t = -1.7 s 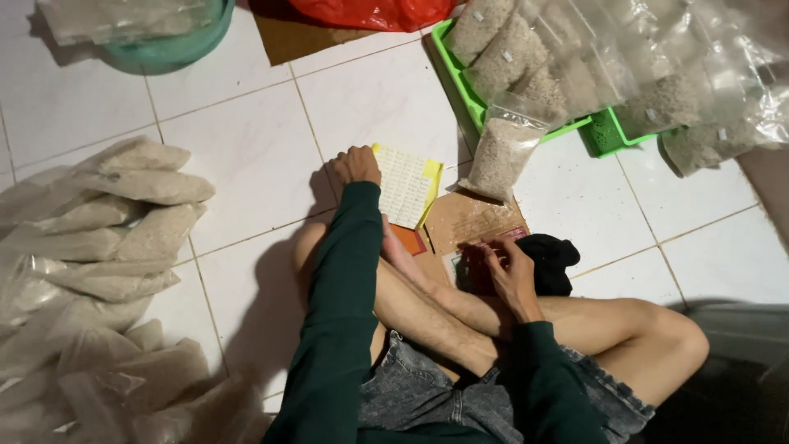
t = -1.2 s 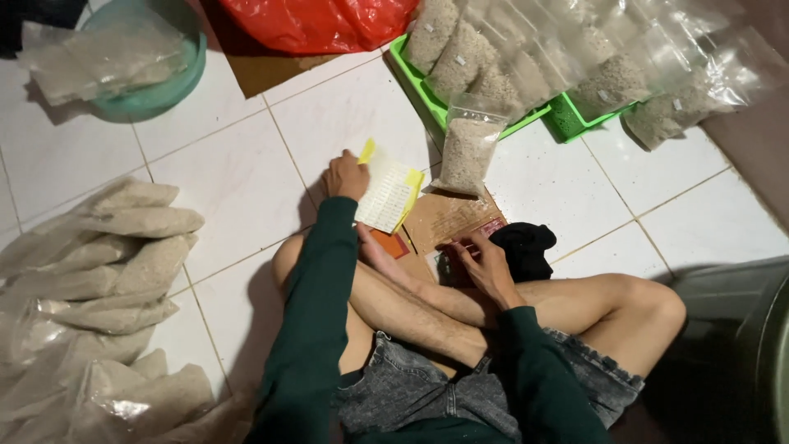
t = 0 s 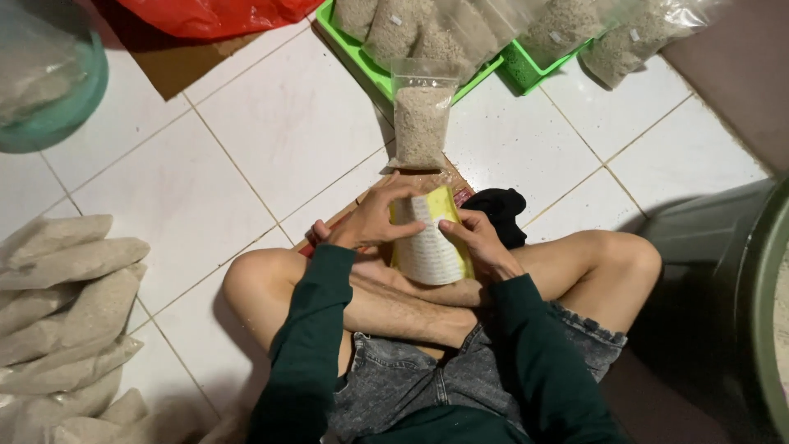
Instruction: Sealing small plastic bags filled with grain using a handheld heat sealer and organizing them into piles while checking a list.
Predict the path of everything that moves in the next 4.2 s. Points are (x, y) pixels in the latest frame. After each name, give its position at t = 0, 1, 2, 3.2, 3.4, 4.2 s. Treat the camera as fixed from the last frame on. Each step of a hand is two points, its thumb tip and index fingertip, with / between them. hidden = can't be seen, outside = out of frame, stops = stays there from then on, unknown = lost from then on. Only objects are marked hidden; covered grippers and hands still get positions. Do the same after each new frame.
yellow sheet of white labels: (432, 239) (418, 225) (422, 240) (428, 228) (430, 225) (409, 232)
left hand: (426, 225)/(427, 200) (413, 208)/(402, 209) (422, 225)/(413, 218) (428, 211)/(428, 195) (430, 216)/(429, 195) (424, 230)/(419, 207)
right hand: (430, 220)/(430, 222) (445, 215)/(445, 205) (430, 223)/(441, 207) (445, 209)/(445, 193) (446, 206)/(455, 187) (441, 208)/(456, 202)

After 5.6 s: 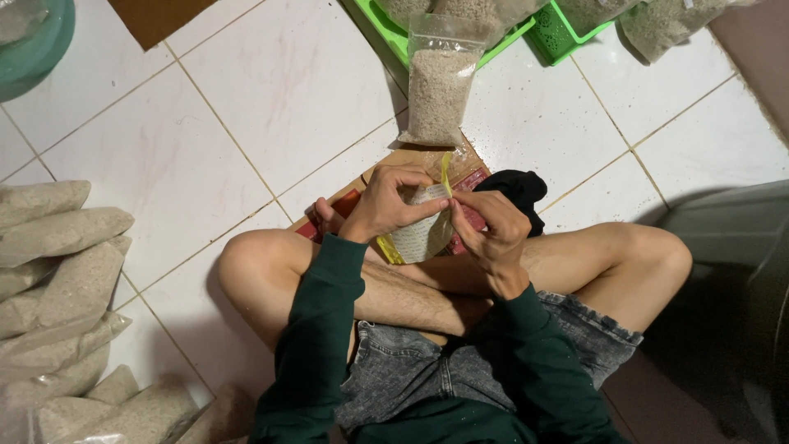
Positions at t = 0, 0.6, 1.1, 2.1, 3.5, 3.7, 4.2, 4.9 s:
yellow sheet of white labels: (422, 224) (423, 224) (423, 221) (443, 189) (442, 189) (443, 190) (436, 193) (430, 202)
small white label sticker: hidden hidden hidden hidden (436, 176) (425, 165) (384, 149) (429, 168)
left hand: (448, 201)/(433, 203) (449, 199)/(423, 209) (445, 203)/(431, 204) (450, 184)/(448, 182) (439, 176)/(434, 176) (424, 167)/(422, 165) (376, 149)/(376, 148) (426, 168)/(427, 167)
right hand: (449, 198)/(448, 196) (452, 196)/(451, 197) (471, 189)/(470, 170) (455, 191)/(449, 182) (471, 190)/(463, 190) (478, 186)/(469, 189) (483, 175)/(475, 182) (457, 188)/(456, 181)

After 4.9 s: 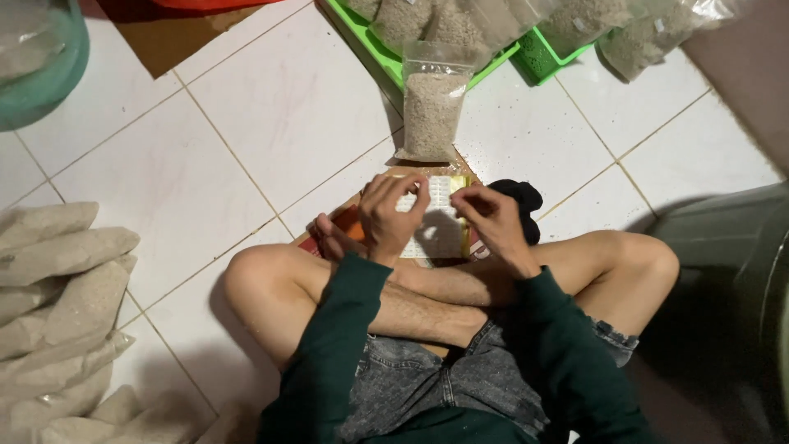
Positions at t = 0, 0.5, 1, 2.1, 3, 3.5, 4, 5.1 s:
small white label sticker: (425, 180) (441, 193) (452, 195) (447, 197) (434, 121) (437, 123) (436, 122) (639, 42)
left hand: (423, 180)/(424, 180) (450, 189)/(449, 189) (445, 203)/(462, 194) (445, 195)/(443, 195) (430, 105)/(401, 89) (436, 109)/(403, 87) (435, 109)/(404, 87) (429, 102)/(405, 87)
right hand: (453, 199)/(452, 193) (455, 193)/(451, 187) (462, 193)/(458, 192) (458, 191)/(455, 192) (446, 111)/(442, 113) (443, 114)/(442, 113) (445, 105)/(464, 100) (455, 96)/(472, 92)

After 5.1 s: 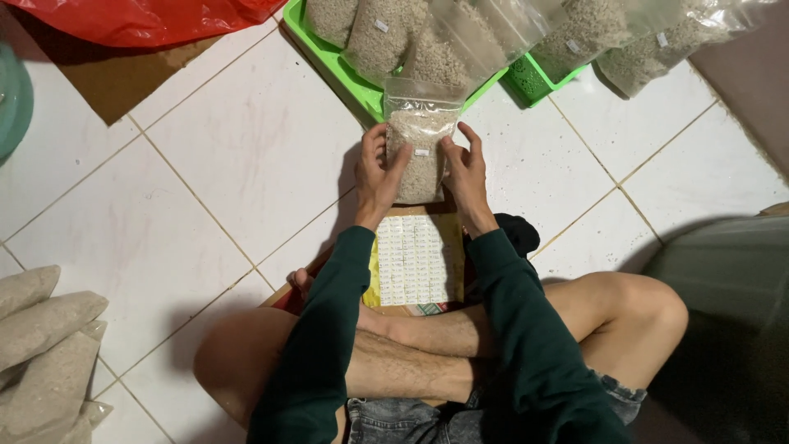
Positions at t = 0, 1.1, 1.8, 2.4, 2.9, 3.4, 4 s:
clear bag of grain: (419, 143) (432, 182) (632, 129) (668, 56) (672, 54) (670, 53) (650, 86)
left hand: (411, 146)/(385, 126) (420, 192)/(392, 157) (362, 243)/(341, 216) (376, 224)/(363, 206) (376, 237)/(364, 212) (379, 236)/(368, 212) (382, 219)/(390, 213)
right hand: (440, 138)/(458, 127) (423, 190)/(447, 154) (606, 133)/(632, 122) (640, 67)/(667, 57) (596, 84)/(680, 72) (588, 84)/(686, 78) (411, 240)/(433, 198)

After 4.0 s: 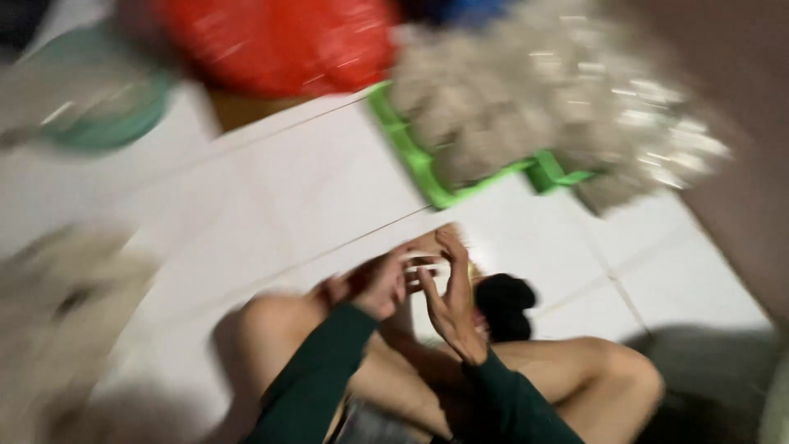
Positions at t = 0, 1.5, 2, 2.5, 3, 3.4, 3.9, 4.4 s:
clear bag of grain: hidden (62, 308) (81, 293) (135, 283) (385, 262) (469, 288) (458, 275) (495, 257)
left hand: (406, 248)/(412, 248) (90, 260)/(87, 246) (84, 247)/(87, 257) (133, 245)/(156, 248) (374, 243)/(372, 246) (455, 281)/(452, 269) (415, 276)/(412, 237) (372, 261)/(387, 247)
right hand: (427, 266)/(450, 235) (430, 292)/(423, 288) (432, 295)/(424, 290) (431, 290)/(427, 286) (453, 293)/(449, 279) (473, 281)/(475, 271) (480, 264)/(479, 258) (527, 249)/(525, 252)

